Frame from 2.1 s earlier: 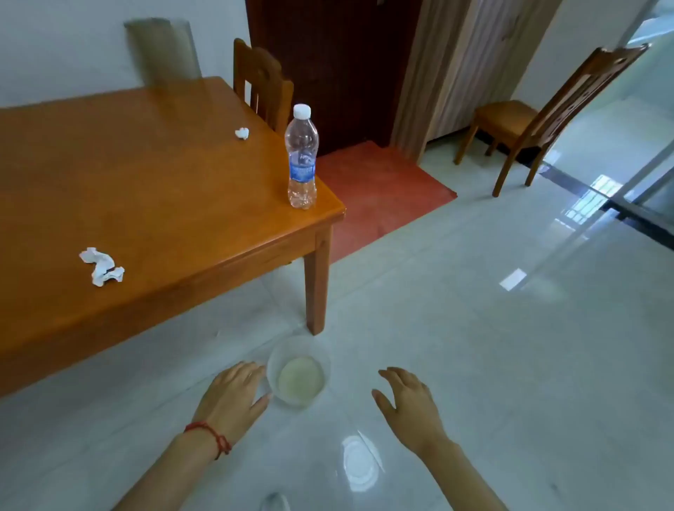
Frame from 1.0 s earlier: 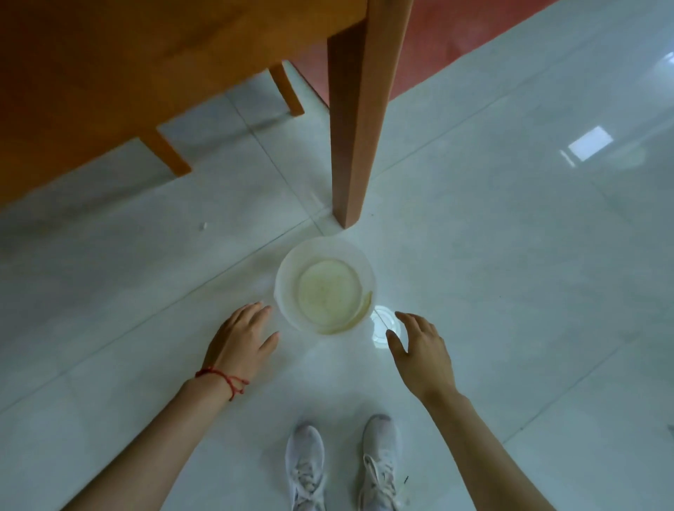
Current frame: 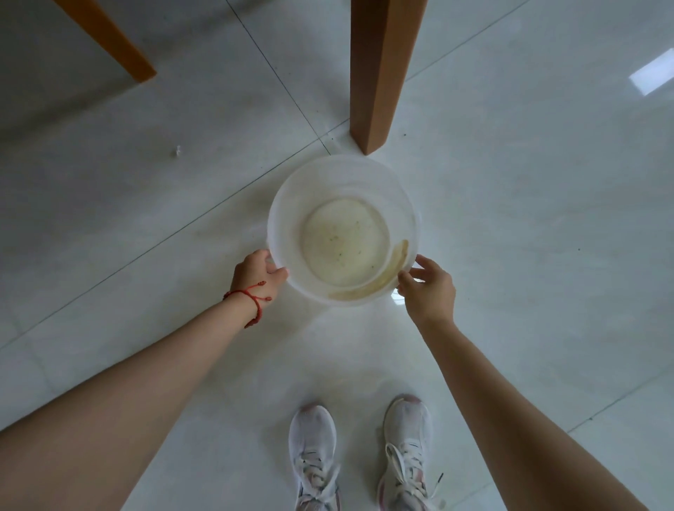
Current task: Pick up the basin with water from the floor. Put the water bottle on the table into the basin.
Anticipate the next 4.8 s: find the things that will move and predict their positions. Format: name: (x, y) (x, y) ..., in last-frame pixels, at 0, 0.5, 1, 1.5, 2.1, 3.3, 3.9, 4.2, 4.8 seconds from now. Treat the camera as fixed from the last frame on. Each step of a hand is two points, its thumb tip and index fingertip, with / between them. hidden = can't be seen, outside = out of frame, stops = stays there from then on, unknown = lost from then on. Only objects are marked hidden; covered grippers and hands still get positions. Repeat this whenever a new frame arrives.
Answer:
translucent plastic basin: (343, 230) (384, 259) outside hidden hidden hidden hidden hidden hidden
left hand: (286, 266)/(275, 259) (299, 305)/(289, 280) unknown
right hand: (401, 269)/(407, 253) (468, 330)/(470, 303) unknown

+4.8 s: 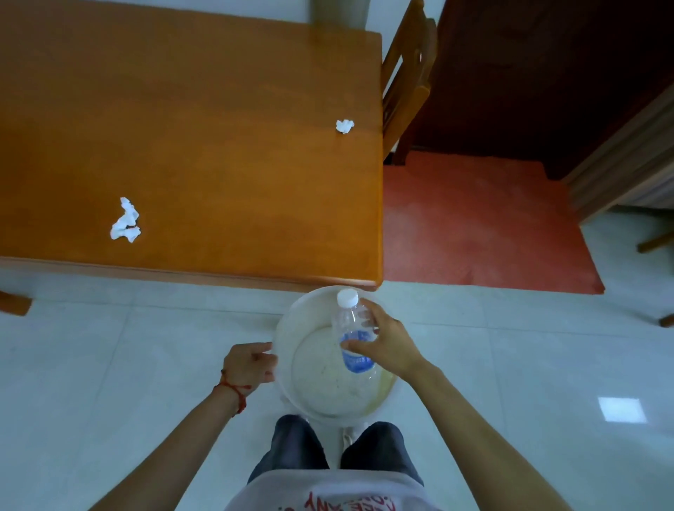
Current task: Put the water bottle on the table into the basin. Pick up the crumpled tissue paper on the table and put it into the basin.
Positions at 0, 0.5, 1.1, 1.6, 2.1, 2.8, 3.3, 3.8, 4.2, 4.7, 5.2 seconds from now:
translucent plastic basin: (335, 356) (349, 386) (462, 406) (520, 356) (518, 250) (502, 190) (466, 185) (440, 179) (433, 176) (431, 185) (431, 189)
clear water bottle with blue label: (355, 339) (343, 357) (413, 362) (458, 328) (454, 261) (437, 238) (413, 236) (399, 232) (396, 232) (399, 235) (401, 238)
left hand: (273, 359)/(272, 345) (287, 371)/(293, 358) (393, 381)/(396, 365) (455, 337)/(448, 323) (461, 245)/(460, 237) (464, 214)/(455, 217) (444, 219)/(434, 221) (423, 213)/(412, 217) (423, 210)/(415, 213) (425, 213)/(413, 219) (427, 220)/(415, 225)
right hand: (340, 340)/(358, 300) (374, 367)/(397, 332) (539, 419)/(534, 404) (592, 364)/(585, 350) (578, 248)/(571, 237) (537, 161)/(528, 159) (483, 149)/(469, 147) (452, 143)/(441, 142) (439, 141)/(427, 140) (430, 126)/(413, 118) (361, 125)/(349, 116)

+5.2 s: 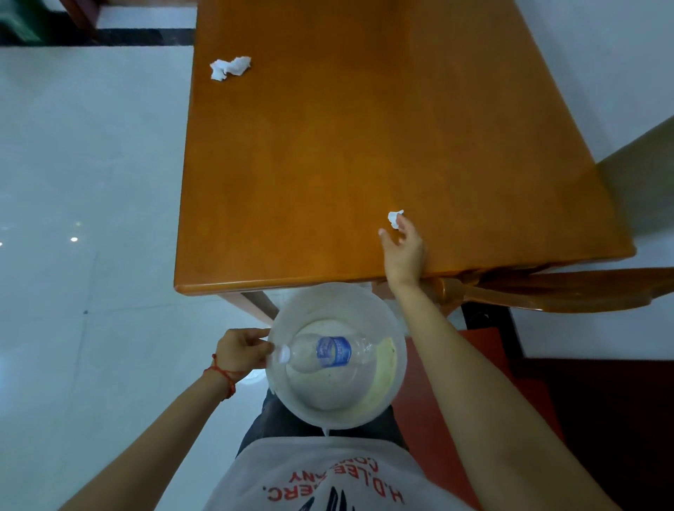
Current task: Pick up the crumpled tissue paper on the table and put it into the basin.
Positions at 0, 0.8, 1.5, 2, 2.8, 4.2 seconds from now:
translucent plastic basin: (336, 355) (337, 357) (335, 357) (318, 367) (141, 430) outside
clear water bottle with blue label: (327, 352) (327, 351) (327, 354) (311, 367) (132, 432) outside
small crumpled white tissue: (396, 219) (380, 238) (347, 332) (327, 339) (143, 394) outside
left hand: (272, 346)/(274, 335) (269, 346)/(272, 333) (269, 352)/(270, 339) (250, 387)/(249, 370) (65, 480)/(69, 459) outside
right hand: (380, 230)/(395, 215) (376, 243)/(380, 233) (378, 338)/(388, 313) (378, 354)/(376, 331) (201, 391)/(192, 374) (9, 282)/(18, 266)

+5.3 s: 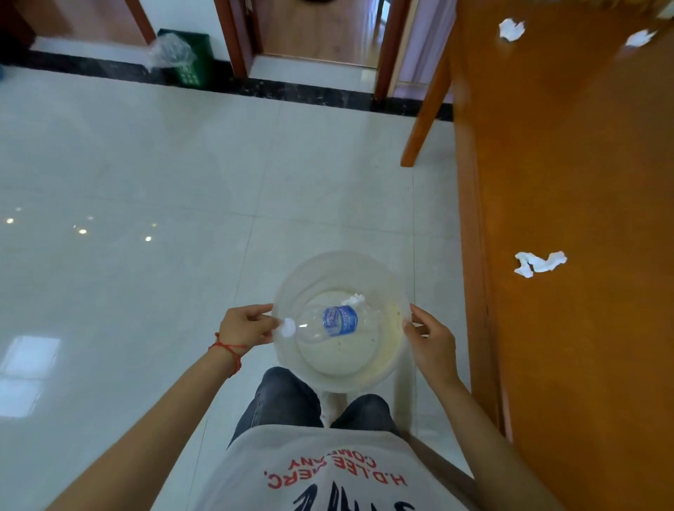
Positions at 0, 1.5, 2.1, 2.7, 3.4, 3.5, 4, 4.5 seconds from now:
translucent plastic basin: (341, 321) (412, 268) (416, 269) (419, 266) (416, 263) (414, 263) (400, 245) (372, 195)
clear water bottle with blue label: (334, 322) (410, 261) (416, 263) (420, 258) (414, 255) (409, 252) (399, 241) (370, 193)
small crumpled white tissue: (355, 300) (436, 275) (442, 278) (446, 274) (435, 259) (434, 257) (427, 248) (396, 190)
long twisted white tissue: (539, 263) (539, 263) (539, 263) (535, 259) (447, 258) (422, 250) hidden hidden
left hand: (280, 321)/(275, 307) (393, 226)/(396, 222) (403, 216)/(411, 217) (410, 212)/(419, 215) (399, 211)/(406, 213) (396, 211)/(402, 215) (371, 201)/(375, 200) (330, 172)/(333, 171)
right hand: (403, 320)/(407, 303) (441, 318)/(450, 316) (462, 303)/(477, 319) (528, 259)/(546, 253) (441, 253)/(457, 253) (424, 251)/(445, 254) (444, 274)/(460, 277) (420, 214)/(424, 208)

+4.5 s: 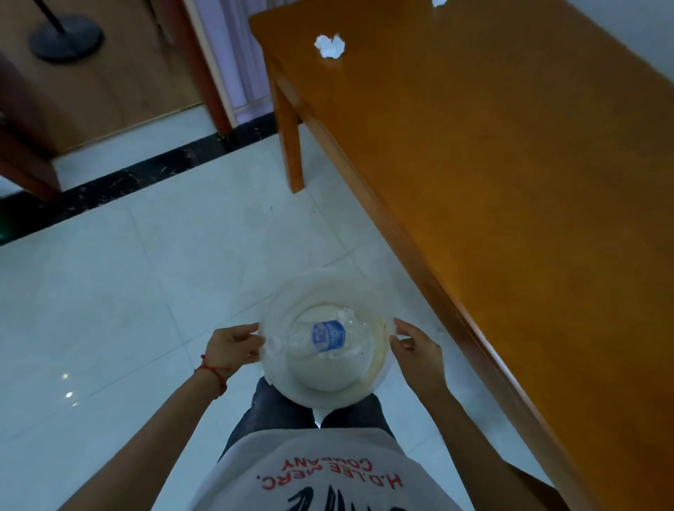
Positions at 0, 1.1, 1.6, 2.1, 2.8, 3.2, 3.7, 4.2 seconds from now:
translucent plastic basin: (326, 338) (199, 189) (194, 119) (197, 84) (241, 93) (243, 94) stops
clear water bottle with blue label: (322, 336) (194, 188) (190, 119) (195, 82) (240, 90) stops
small crumpled white tissue: (347, 315) (207, 166) hidden hidden hidden hidden hidden hidden
left hand: (262, 340)/(262, 327) (145, 206)/(146, 202) (145, 124)/(147, 125) (158, 70)/(166, 73) (215, 69)/(227, 72) (218, 71)/(230, 73) (216, 64)/(230, 68) (217, 65)/(229, 68)
right hand: (391, 335)/(389, 320) (249, 166)/(249, 158) (240, 105)/(242, 102) (239, 91)/(243, 86) (269, 114)/(278, 112) (270, 113)/(279, 114) (319, 38)/(334, 34) (328, 53)/(333, 52)

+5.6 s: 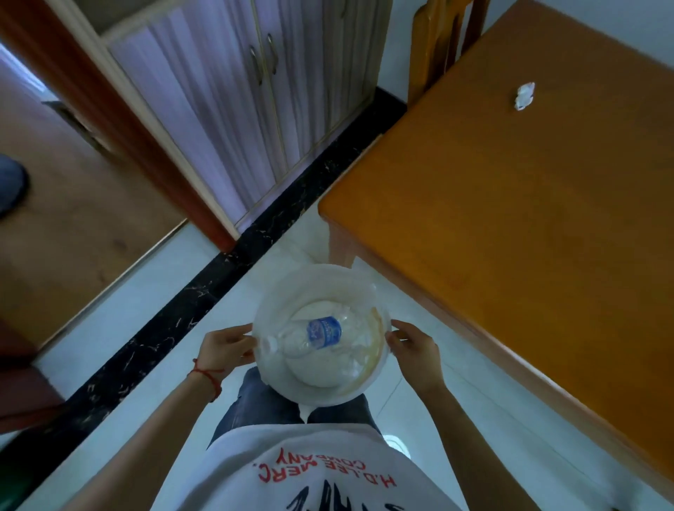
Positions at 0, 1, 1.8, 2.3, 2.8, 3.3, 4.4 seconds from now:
translucent plastic basin: (321, 335) (187, 265) (246, 147) (297, 105) (327, 94) (347, 101) (352, 109)
clear water bottle with blue label: (318, 334) (182, 263) (243, 145) (294, 102) (325, 91) (343, 99) (352, 106)
left hand: (255, 342)/(255, 330) (127, 259)/(137, 252) (194, 131)/(205, 128) (260, 82)/(270, 81) (296, 68)/(305, 71) (314, 68)/(322, 71) (320, 74)/(325, 75)
right hand: (388, 329)/(386, 321) (248, 275)/(255, 266) (295, 159)/(303, 158) (334, 125)/(342, 128) (361, 112)/(366, 119) (407, 104)/(416, 106) (516, 94)/(522, 96)

